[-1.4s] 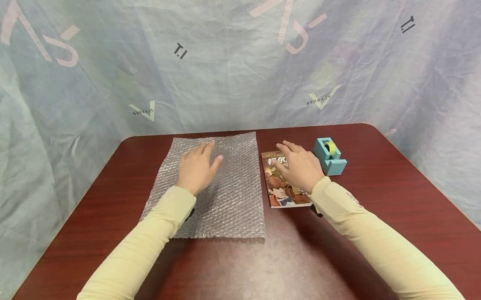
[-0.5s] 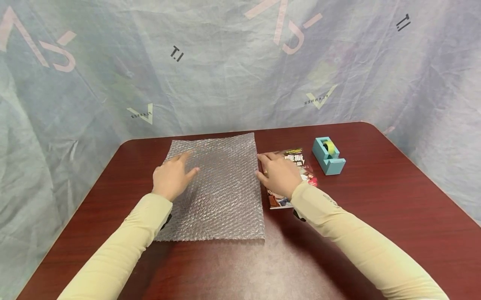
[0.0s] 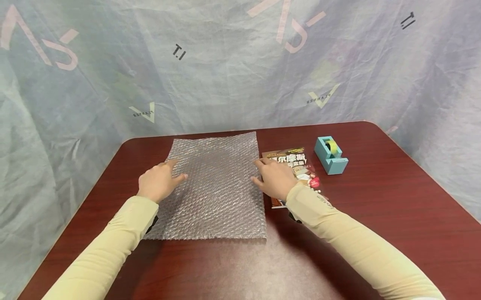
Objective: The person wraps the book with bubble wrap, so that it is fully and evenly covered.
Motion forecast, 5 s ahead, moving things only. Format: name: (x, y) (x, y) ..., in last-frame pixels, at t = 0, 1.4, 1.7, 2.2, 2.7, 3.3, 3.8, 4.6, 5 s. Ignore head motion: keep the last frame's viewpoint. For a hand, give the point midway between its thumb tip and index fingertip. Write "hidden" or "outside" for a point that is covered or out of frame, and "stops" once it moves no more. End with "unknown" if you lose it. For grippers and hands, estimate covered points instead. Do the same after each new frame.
left hand: (181, 170) (180, 194) (180, 193) (176, 191) (185, 192) (180, 194) stops
right hand: (252, 170) (250, 187) (249, 188) (248, 190) (250, 185) (246, 190) stops

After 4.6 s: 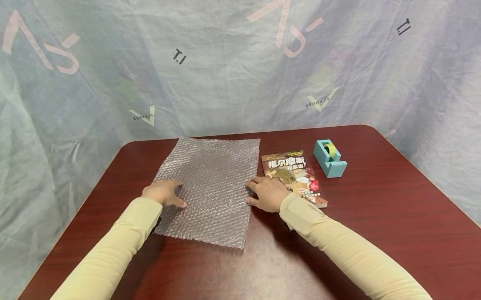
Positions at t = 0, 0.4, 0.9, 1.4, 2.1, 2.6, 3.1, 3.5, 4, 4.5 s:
left hand: (182, 195) (182, 193) (197, 182) (221, 177) (253, 175) (265, 176) (270, 185) (272, 186) (274, 186) (277, 188)
right hand: (246, 192) (247, 191) (251, 188) (265, 182) (283, 177) (300, 172) (306, 174) (306, 178) (306, 181) (306, 183)

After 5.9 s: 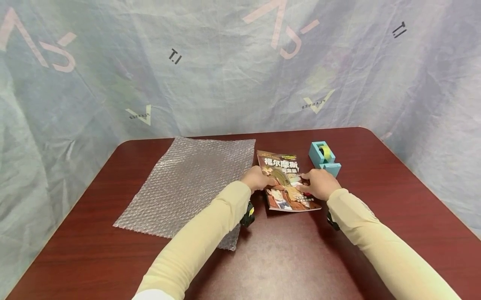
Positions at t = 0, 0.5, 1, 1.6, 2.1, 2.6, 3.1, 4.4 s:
illustrated paperback book: (286, 181) (285, 181) (281, 177) (278, 171) (277, 171) (278, 173) (275, 171) (252, 172)
left hand: (271, 183) (271, 183) (267, 180) (262, 170) (262, 174) (259, 177) (257, 175) (231, 170)
right hand: (300, 183) (298, 181) (296, 181) (297, 178) (296, 175) (297, 175) (295, 174) (272, 174)

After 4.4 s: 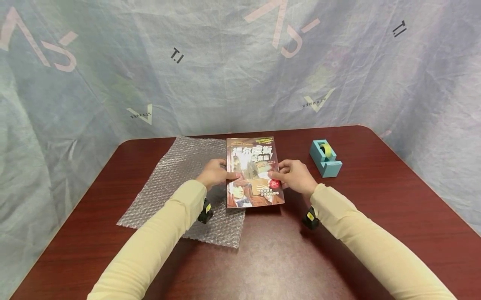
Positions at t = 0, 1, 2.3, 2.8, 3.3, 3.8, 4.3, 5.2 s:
illustrated paperback book: (253, 171) (230, 170) (203, 172) (201, 173) stops
left hand: (233, 169) (213, 171) (189, 172) (185, 174) (187, 175) (186, 179) (185, 183) (182, 183)
right hand: (273, 173) (249, 170) (225, 174) (221, 176) (223, 177) (222, 175) (221, 177) (219, 182)

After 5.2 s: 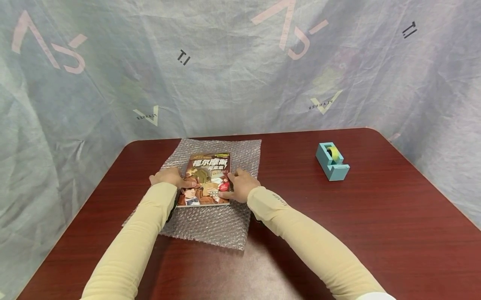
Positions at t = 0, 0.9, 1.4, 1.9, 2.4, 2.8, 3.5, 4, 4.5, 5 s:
clear bubble wrap sheet: (208, 183) (209, 184) (213, 184) (221, 185) (231, 186) (237, 187) (251, 188) (257, 188) stops
illustrated paperback book: (207, 178) (207, 178) (211, 179) (220, 181) (229, 181) (237, 181) (250, 183) (256, 183) stops
left hand: (188, 184) (187, 185) (192, 187) (200, 185) (210, 183) (218, 183) (232, 182) (239, 181) stops
right hand: (224, 184) (225, 184) (229, 185) (239, 186) (249, 187) (257, 188) (270, 190) (277, 192) stops

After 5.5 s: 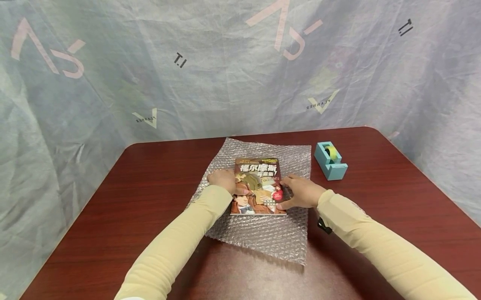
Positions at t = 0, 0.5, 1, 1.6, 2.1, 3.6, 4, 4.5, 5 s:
left hand: (239, 181) (239, 183) (238, 188) (245, 207) (243, 225) (242, 196) (244, 193) (247, 198) (251, 203)
right hand: (279, 195) (279, 196) (280, 196) (278, 208) (290, 215) (284, 196) (283, 189) (278, 187) (276, 203)

